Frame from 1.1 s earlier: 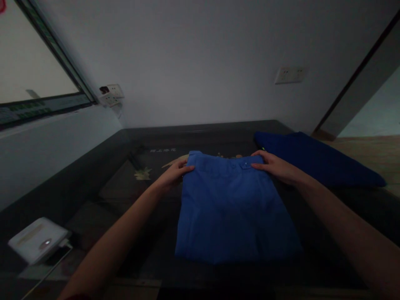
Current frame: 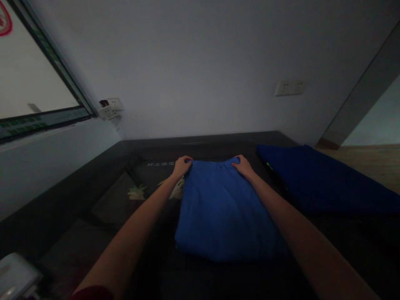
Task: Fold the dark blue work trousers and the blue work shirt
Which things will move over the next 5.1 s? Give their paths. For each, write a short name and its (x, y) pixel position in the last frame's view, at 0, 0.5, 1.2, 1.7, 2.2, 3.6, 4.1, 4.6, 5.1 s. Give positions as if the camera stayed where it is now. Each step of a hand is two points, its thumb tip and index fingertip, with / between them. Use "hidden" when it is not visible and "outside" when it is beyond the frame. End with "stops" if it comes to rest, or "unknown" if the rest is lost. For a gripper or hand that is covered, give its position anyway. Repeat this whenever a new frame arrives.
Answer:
left hand: (191, 164)/(193, 161) (189, 167)/(189, 163) (180, 243)/(184, 212) (183, 272)/(195, 254) (175, 270)/(185, 242) (175, 283)/(191, 253) (168, 283)/(184, 252) (168, 281)/(185, 253) (175, 244)/(186, 232)
right hand: (233, 164)/(233, 159) (232, 165)/(234, 157) (183, 169)/(186, 169) (185, 170)/(186, 170) (185, 165)/(187, 167) (189, 163)/(197, 164) (187, 168)/(192, 166) (187, 166)/(193, 166) (187, 158)/(188, 158)

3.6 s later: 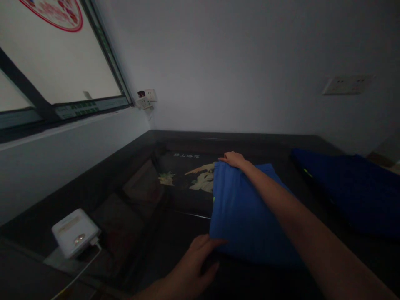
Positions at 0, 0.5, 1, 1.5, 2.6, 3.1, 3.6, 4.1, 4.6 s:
folded blue work trousers: (255, 209) (259, 210) (257, 209) (263, 212) (263, 215) (263, 215) (263, 215) (258, 213) (259, 214)
left hand: (214, 267)/(228, 243) (206, 265)/(221, 241) (206, 264)/(220, 242) (216, 232)/(226, 222) (249, 256)/(254, 231) (249, 254)/(254, 228) (239, 219)/(241, 203) (235, 194)/(232, 182) (235, 194)/(234, 183)
right hand: (218, 158)/(225, 160) (214, 162)/(219, 161) (215, 160)/(219, 161) (218, 152)/(218, 153) (211, 171)/(214, 163) (209, 171)/(213, 163) (295, 197)/(285, 191) (324, 268)/(338, 270) (346, 273)/(354, 279)

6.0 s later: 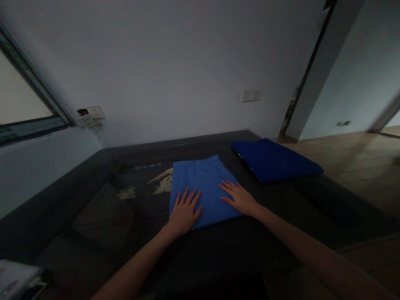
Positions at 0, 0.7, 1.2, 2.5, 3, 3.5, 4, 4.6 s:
left hand: (202, 207)/(201, 193) (192, 181)/(190, 174) (191, 179)/(187, 171) (180, 171)/(178, 164) (173, 236)/(171, 223) (176, 222)/(175, 219) (175, 220)/(170, 221) (176, 217)/(171, 209)
right hand: (221, 199)/(219, 186) (205, 165)/(208, 160) (206, 165)/(208, 160) (248, 190)/(244, 186) (249, 213)/(251, 207) (240, 206)/(243, 196) (246, 200)/(247, 195) (246, 200)/(250, 193)

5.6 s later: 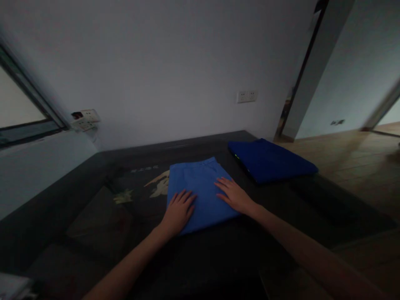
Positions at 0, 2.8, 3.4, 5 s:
folded blue work trousers: (200, 193) (200, 196) (210, 179) (270, 161)
left hand: (194, 205)/(197, 195) (181, 169)/(184, 171) (186, 152)/(190, 154) (240, 143)/(241, 144)
right hand: (218, 194)/(215, 185) (228, 197)/(226, 191) (240, 179)/(235, 169) (303, 160)/(295, 158)

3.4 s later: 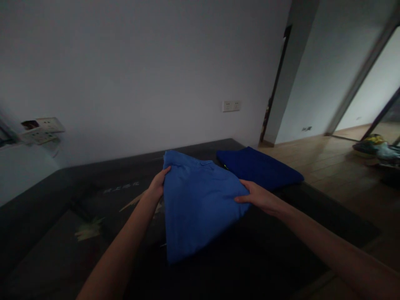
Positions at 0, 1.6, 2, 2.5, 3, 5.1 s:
folded blue work trousers: (199, 200) (258, 171) stops
left hand: (171, 168)/(175, 169) (229, 153)/(230, 154) (233, 157)/(224, 154) (241, 164)/(239, 158) (240, 166)/(238, 159) (231, 155)/(227, 150)
right hand: (233, 202)/(227, 187) (289, 171)/(282, 167) (286, 162)/(282, 165) (261, 153)/(265, 157) (256, 150)/(255, 148) (273, 175)/(275, 168)

